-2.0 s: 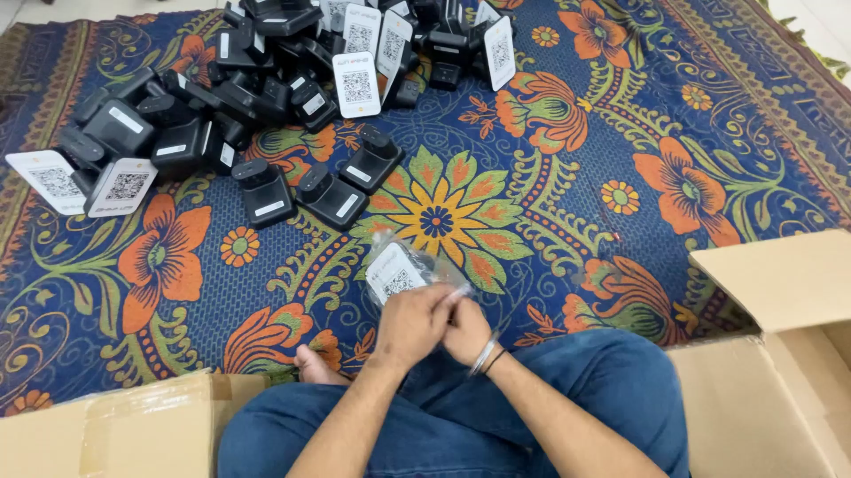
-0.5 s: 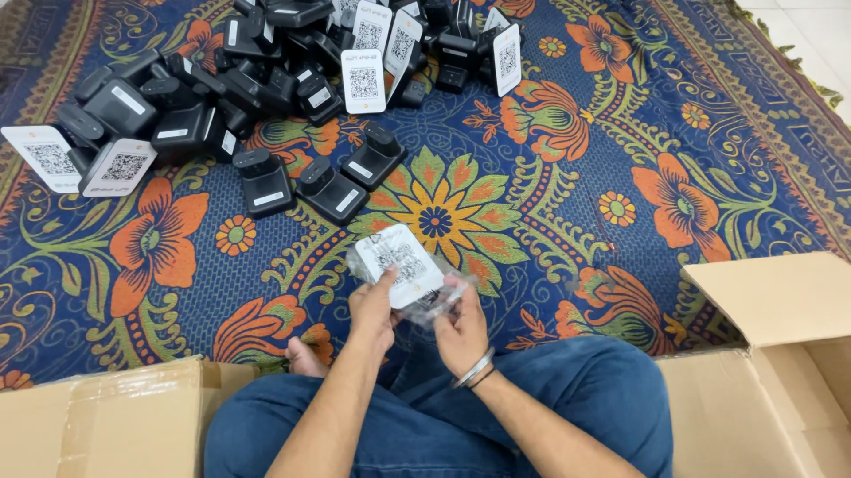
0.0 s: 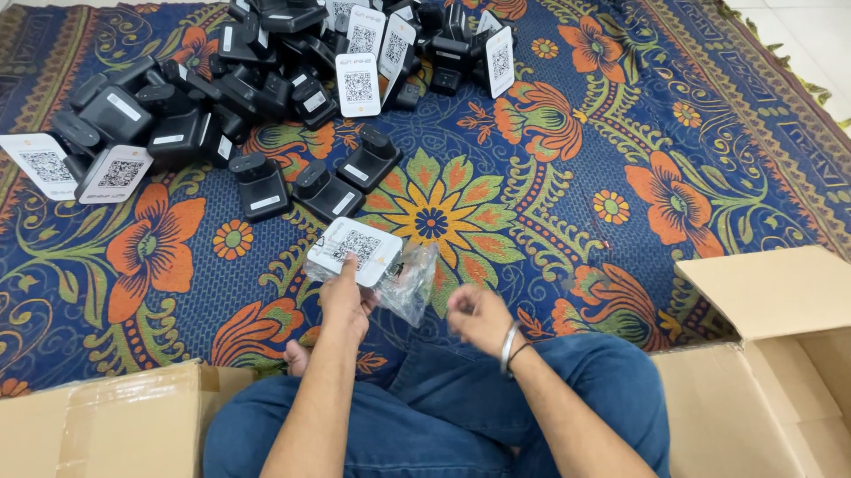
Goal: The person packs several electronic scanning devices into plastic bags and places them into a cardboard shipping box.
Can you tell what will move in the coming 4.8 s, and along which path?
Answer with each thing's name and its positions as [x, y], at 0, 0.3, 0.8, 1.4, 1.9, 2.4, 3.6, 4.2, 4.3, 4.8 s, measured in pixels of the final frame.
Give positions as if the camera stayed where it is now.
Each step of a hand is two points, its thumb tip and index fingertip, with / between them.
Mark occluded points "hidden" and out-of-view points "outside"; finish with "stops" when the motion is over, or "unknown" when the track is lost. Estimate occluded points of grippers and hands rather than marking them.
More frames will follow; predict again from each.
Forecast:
black QR code device: [354, 250] [380, 255] [414, 270] [431, 280] [438, 263] [742, 351] [794, 376] hidden hidden hidden
clear plastic bag: [396, 276] [404, 305] [417, 316] [429, 309] [435, 280] [630, 341] [725, 374] hidden hidden hidden
left hand: [349, 257]/[358, 265] [365, 259]/[377, 264] [397, 269]/[405, 280] [409, 319]/[399, 302] [420, 290]/[417, 285] [586, 299]/[609, 289] [749, 358]/[698, 309] [629, 272]/[616, 246] [517, 240]/[507, 223] outside
right hand: [438, 328]/[439, 310] [452, 310]/[450, 303] [439, 298]/[430, 306] [440, 306]/[460, 296] [452, 293]/[450, 268] [741, 358]/[750, 305] [744, 366]/[721, 398] [772, 281]/[834, 263] [710, 244]/[748, 218] outside

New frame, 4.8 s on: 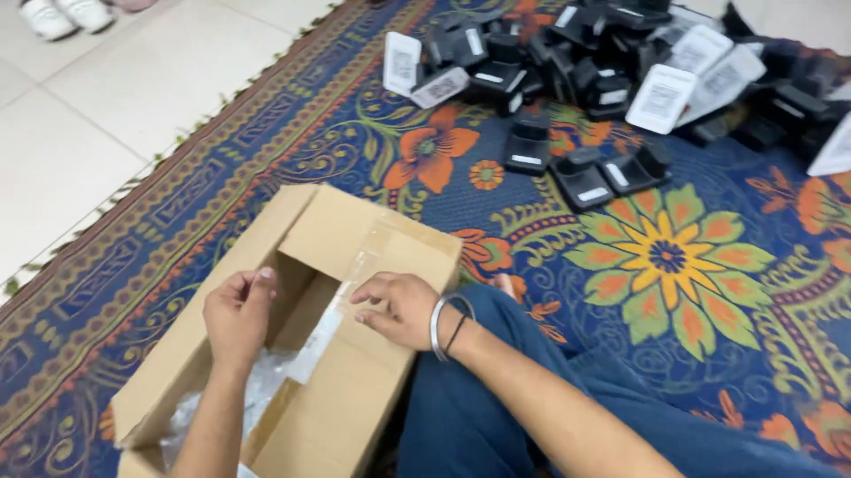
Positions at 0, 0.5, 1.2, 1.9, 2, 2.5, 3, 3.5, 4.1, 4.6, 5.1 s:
black QR code device: [581, 181] [581, 181] [581, 181] [581, 181] [581, 181] [581, 181] [581, 181] [581, 181] [578, 182] [597, 209] [677, 331]
clear plastic bag: hidden [295, 380] [297, 315] [478, 210] [518, 216] [612, 283] [623, 315] [628, 289] [564, 231] [556, 235] [565, 288]
left hand: [266, 271]/[275, 281] [277, 364]/[274, 359] [275, 327]/[287, 332] [461, 208]/[461, 194] [533, 203]/[528, 207] [657, 335]/[639, 303] [629, 313]/[604, 300] [593, 286]/[593, 270] [579, 196]/[560, 212] [559, 201]/[556, 204] [608, 261]/[592, 252]
right hand: [362, 317]/[356, 303] [308, 357]/[304, 339] [337, 299]/[337, 301] [537, 234]/[544, 232] [611, 242]/[620, 232] [689, 308]/[681, 308] [656, 320]/[669, 319] [668, 316]/[666, 316] [568, 213]/[602, 185] [592, 226]/[614, 218] [680, 359]/[662, 323]

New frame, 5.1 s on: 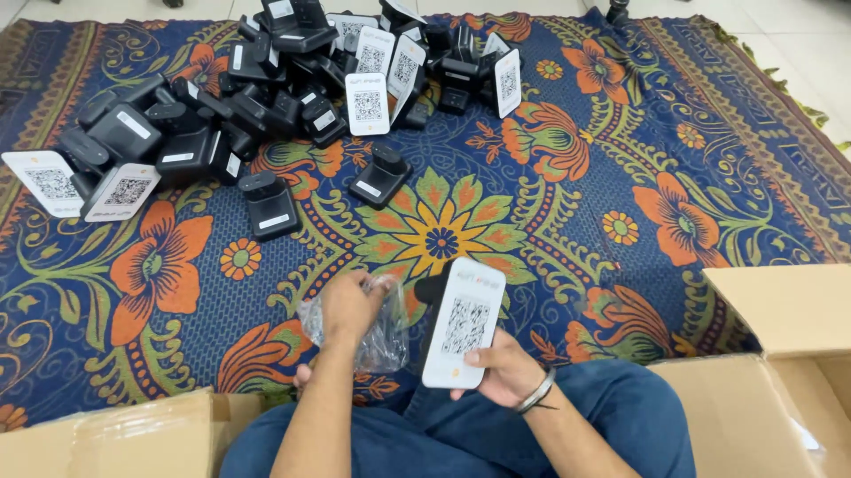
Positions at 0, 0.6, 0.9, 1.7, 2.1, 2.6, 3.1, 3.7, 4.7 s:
black QR code device: [461, 324] [418, 334] [417, 342] [386, 303] [423, 292] [447, 281] [413, 294] [383, 279] [441, 308]
clear plastic bag: [366, 332] [327, 319] [347, 293] [396, 294] [442, 298] [450, 299] [436, 322] [407, 318] [439, 324]
left hand: [386, 283]/[371, 282] [382, 297]/[382, 298] [411, 306]/[409, 303] [449, 324]/[450, 317] [468, 342]/[455, 330] [436, 338]/[430, 328] [410, 295]/[419, 320] [379, 283]/[388, 291] [425, 333]/[405, 326]
right hand: [470, 356]/[446, 326] [428, 346]/[425, 327] [426, 343]/[424, 333] [427, 350]/[423, 336] [459, 315]/[445, 298] [470, 304]/[460, 291] [437, 322]/[437, 299] [454, 331]/[456, 327] [453, 322]/[457, 289]

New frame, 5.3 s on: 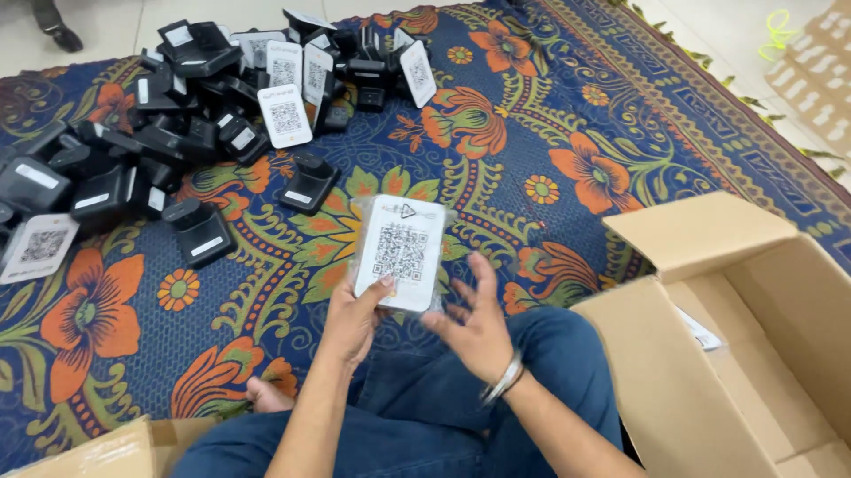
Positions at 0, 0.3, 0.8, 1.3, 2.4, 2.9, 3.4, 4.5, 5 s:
black QR code device: [400, 252] [619, 317] [826, 408] [687, 311] [685, 281] hidden hidden hidden hidden
clear plastic bag: [400, 259] [614, 301] [825, 422] [696, 321] [701, 288] hidden hidden hidden hidden
black QR code device: [100, 197] [100, 197] [100, 197] [100, 197] [100, 197] [100, 197] [97, 180] [208, 242] [226, 247]
black QR code device: hidden hidden hidden hidden hidden hidden [163, 154] [265, 231] [260, 212]
left hand: [386, 281]/[384, 262] [583, 325]/[587, 296] [788, 339]/[800, 355] [679, 329]/[670, 321] [342, 246]/[339, 245] [134, 205]/[67, 177] [144, 188]/[77, 166] [216, 276]/[190, 234] [143, 140]/[133, 147]
right hand: [431, 315]/[472, 258] [613, 347]/[601, 319] outside/[843, 395] [719, 320]/[706, 331] [423, 240]/[426, 233] [210, 190]/[209, 160] [157, 151]/[170, 138] [291, 250]/[266, 211] [251, 106]/[266, 107]

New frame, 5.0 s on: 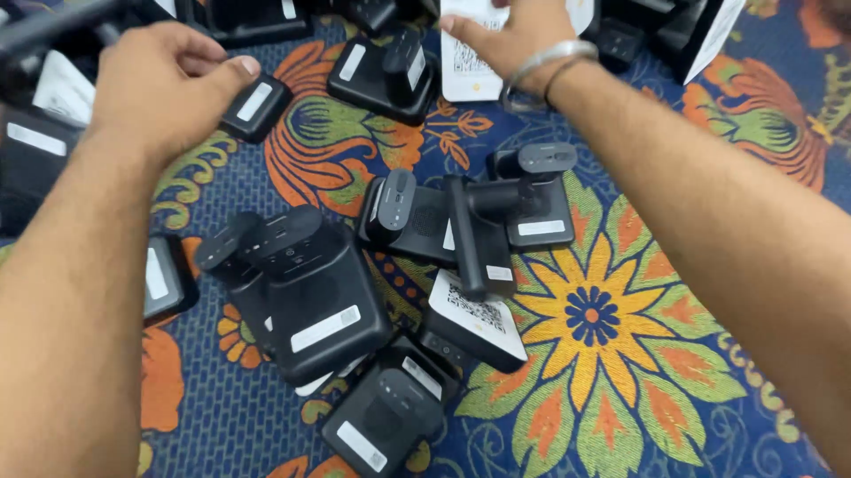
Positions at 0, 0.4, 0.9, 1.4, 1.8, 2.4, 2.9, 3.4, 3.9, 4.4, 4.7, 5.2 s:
black QR code device: outside outside outside outside outside outside outside outside [94, 184] [237, 213] [266, 204] [259, 252]
black QR code device: [32, 166] [32, 166] [32, 166] [32, 166] [32, 166] [32, 166] [32, 166] [38, 186] [210, 208] [328, 226] [348, 239] [359, 278]
black QR code device: [472, 56] [452, 55] [421, 55] [433, 83] [433, 83] [433, 83] hidden hidden hidden hidden hidden hidden
black QR code device: [383, 76] [383, 76] [349, 105] [371, 81] [387, 115] [369, 187] [384, 185] [384, 185] [384, 185] hidden hidden hidden
black QR code device: [552, 23] [552, 23] [552, 23] [502, 24] [465, 24] [479, 160] [517, 125] stops
black QR code device: [253, 104] [219, 85] [284, 154] [270, 175] [270, 175] [270, 175] [270, 175] [270, 175] [270, 175] [270, 175] [270, 175] hidden
left hand: [254, 80]/[231, 81] [294, 128]/[242, 64] [338, 212]/[324, 155] [403, 77]/[333, 5] [391, 116]/[386, 66] [411, 220]/[411, 152] outside [13, 157]/outside [155, 215]/[50, 186] [276, 256]/[209, 221] [308, 262]/[223, 194] [300, 380]/[211, 261]

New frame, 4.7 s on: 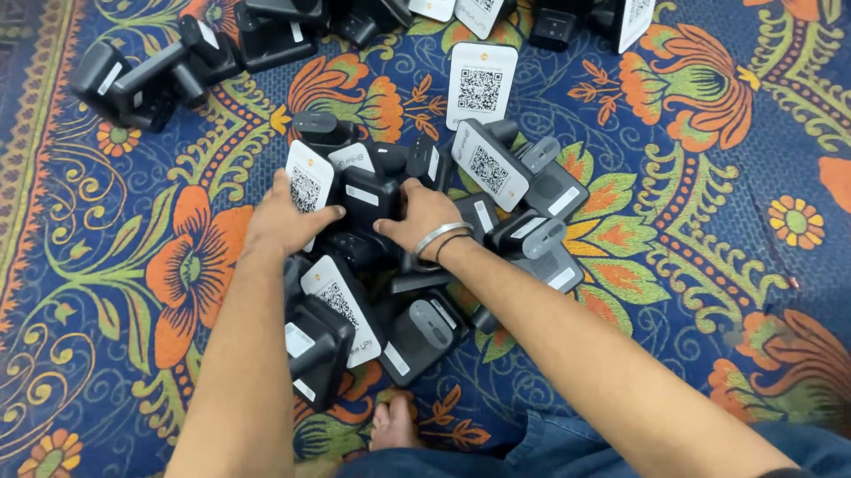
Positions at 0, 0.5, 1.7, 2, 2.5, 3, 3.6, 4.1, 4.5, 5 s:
clear plastic bag: hidden hidden outside outside outside [676, 274] [556, 315] [481, 364] [566, 387] [521, 351]
black QR code device: [307, 183] [304, 209] stops
left hand: [339, 218]/[277, 174] [336, 275]/[277, 202] outside outside outside [560, 298]/[537, 275] [516, 311]/[443, 299] [575, 359]/[581, 343] [563, 363]/[564, 363] [476, 308]/[483, 300]
right hand: [380, 231]/[407, 198] [381, 266]/[375, 220] outside outside outside/[295, 467] [739, 302]/[726, 295] [673, 303]/[665, 302] [626, 369]/[622, 333] [633, 344]/[622, 331] [586, 357]/[571, 345]

